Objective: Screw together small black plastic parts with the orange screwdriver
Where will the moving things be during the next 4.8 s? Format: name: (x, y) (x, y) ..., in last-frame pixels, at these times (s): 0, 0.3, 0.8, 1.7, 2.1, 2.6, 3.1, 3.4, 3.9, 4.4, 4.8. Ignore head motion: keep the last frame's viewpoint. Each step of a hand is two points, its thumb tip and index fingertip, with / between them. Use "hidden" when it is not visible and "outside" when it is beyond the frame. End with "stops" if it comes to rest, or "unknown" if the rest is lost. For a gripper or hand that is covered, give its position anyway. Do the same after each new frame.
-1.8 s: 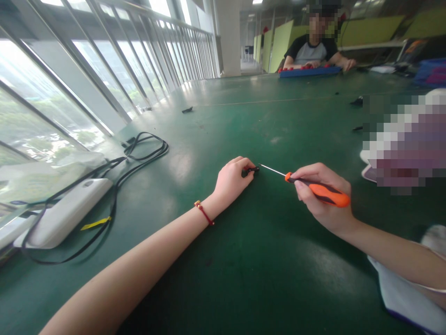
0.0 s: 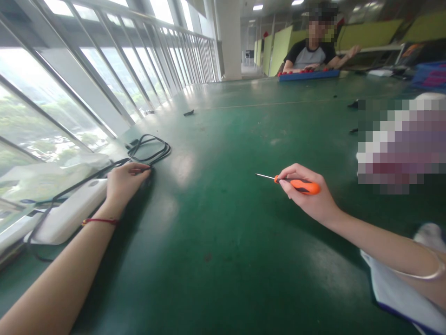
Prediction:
orange and black screwdriver: (291, 182) (290, 183) (289, 185) (287, 186) (292, 181) (294, 173) (297, 170) (296, 170) (297, 170) (296, 168) (300, 168)
small black plastic part: (149, 169) (149, 171) (149, 168) (151, 165) (234, 169) (251, 164) stops
left hand: (151, 172)/(151, 170) (145, 170)/(142, 166) (147, 170)/(144, 167) (153, 168)/(150, 166) (235, 171)/(236, 170) (254, 167)/(257, 166) stops
right hand: (281, 183)/(281, 183) (280, 184)/(280, 185) (279, 186)/(279, 186) (277, 189)/(277, 188) (281, 184)/(281, 180) (284, 174)/(283, 173) (288, 172)/(286, 170) (287, 172)/(286, 170) (288, 172)/(286, 170) (287, 169)/(290, 156) (290, 169)/(291, 168)

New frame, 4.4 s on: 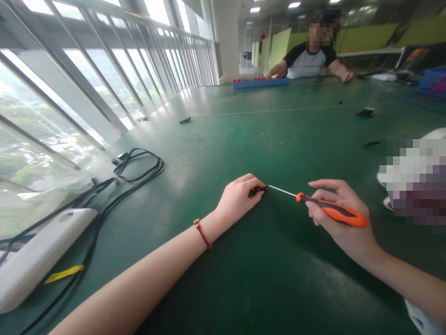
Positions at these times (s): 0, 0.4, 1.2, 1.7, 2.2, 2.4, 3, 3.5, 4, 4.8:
orange and black screwdriver: (318, 204) (325, 205) (328, 202) (320, 202) (320, 202) (320, 203) (321, 204) (319, 210) stops
right hand: (306, 204)/(310, 188) (310, 203)/(312, 203) (314, 204)/(315, 198) (309, 207)/(308, 200) (309, 207)/(308, 200) (310, 205)/(308, 200) (310, 208)/(316, 190) (308, 209)/(312, 194) (307, 209)/(309, 203) (306, 209)/(307, 207)

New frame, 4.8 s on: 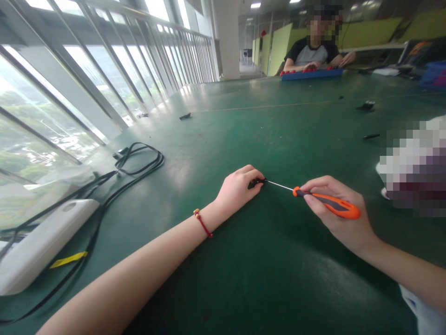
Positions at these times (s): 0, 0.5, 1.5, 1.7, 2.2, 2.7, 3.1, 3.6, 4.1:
orange and black screwdriver: (315, 197) (314, 193) (314, 198) (314, 188) (315, 196) (313, 191) (314, 189) (313, 197) (314, 192)
right hand: (302, 197)/(303, 194) (305, 196)/(309, 185) (302, 197)/(305, 189) (307, 195)/(317, 175) (304, 195)/(307, 188) (305, 196)/(311, 182) stops

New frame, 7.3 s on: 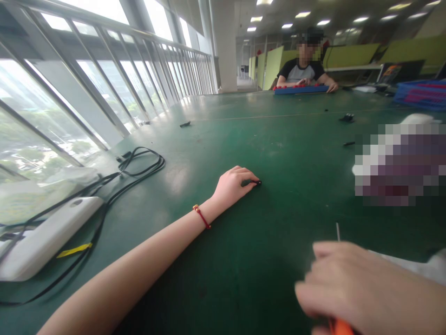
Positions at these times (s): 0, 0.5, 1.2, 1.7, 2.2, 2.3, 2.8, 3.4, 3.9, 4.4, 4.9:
orange and black screwdriver: (340, 302) (287, 188) (288, 189) (288, 188) (287, 189) (287, 188) (288, 189) (288, 189) (287, 189) (286, 187) (300, 186)
small black plastic part: (254, 181) (255, 180) (245, 176) (161, 172) (161, 178) (161, 178) (161, 177) (162, 178) (162, 178) (177, 174) (260, 181)
left hand: (255, 183)/(258, 183) (252, 179)/(255, 178) (245, 179)/(248, 178) (165, 178)/(164, 177) (156, 174)/(155, 173) (153, 173)/(152, 171) (159, 176)/(158, 174) (159, 177)/(157, 175) (161, 178)/(158, 175) (182, 176)/(180, 174) (264, 182)/(266, 181)
right hand: (308, 294)/(310, 295) (275, 191)/(268, 186) (273, 191)/(264, 186) (273, 192)/(264, 187) (273, 192)/(264, 186) (273, 192)/(264, 186) (272, 192)/(264, 187) (272, 192)/(264, 186) (273, 192)/(264, 187) (276, 184)/(267, 179) (291, 183)/(291, 186)

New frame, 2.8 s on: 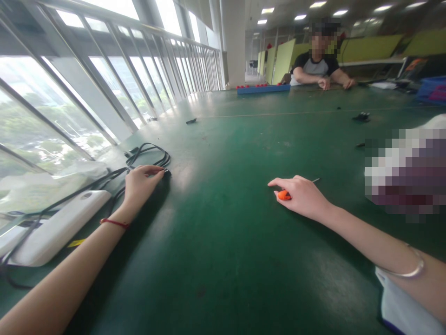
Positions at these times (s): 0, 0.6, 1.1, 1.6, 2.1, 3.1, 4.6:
orange and black screwdriver: (293, 192) (293, 191) (292, 191) (291, 189) (307, 190) (313, 192) (310, 190)
small black plastic part: (166, 174) (166, 175) (166, 175) (181, 171) (264, 181) stops
left hand: (163, 173)/(162, 171) (164, 174)/(162, 172) (165, 175)/(163, 171) (186, 174)/(184, 171) (268, 183)/(271, 182) stops
right hand: (277, 194)/(268, 188) (277, 194)/(268, 187) (277, 194)/(268, 188) (281, 186)/(271, 181) (297, 187)/(297, 189) (306, 192)/(306, 196) (301, 186)/(306, 183)

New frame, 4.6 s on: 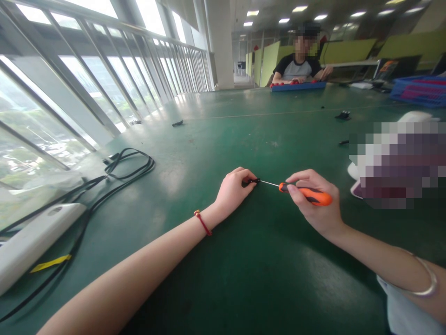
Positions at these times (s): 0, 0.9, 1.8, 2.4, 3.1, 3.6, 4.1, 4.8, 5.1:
orange and black screwdriver: (296, 191) (296, 193) (293, 182) (294, 185) (292, 181) (295, 192) (294, 182) (289, 189) (289, 189)
right hand: (287, 186)/(291, 183) (287, 189)/(292, 177) (287, 189)/(293, 175) (288, 187)/(294, 175) (288, 189)/(296, 173) (286, 188)/(290, 180) (289, 188)/(294, 175) (283, 189)/(284, 183) (282, 189)/(284, 182)

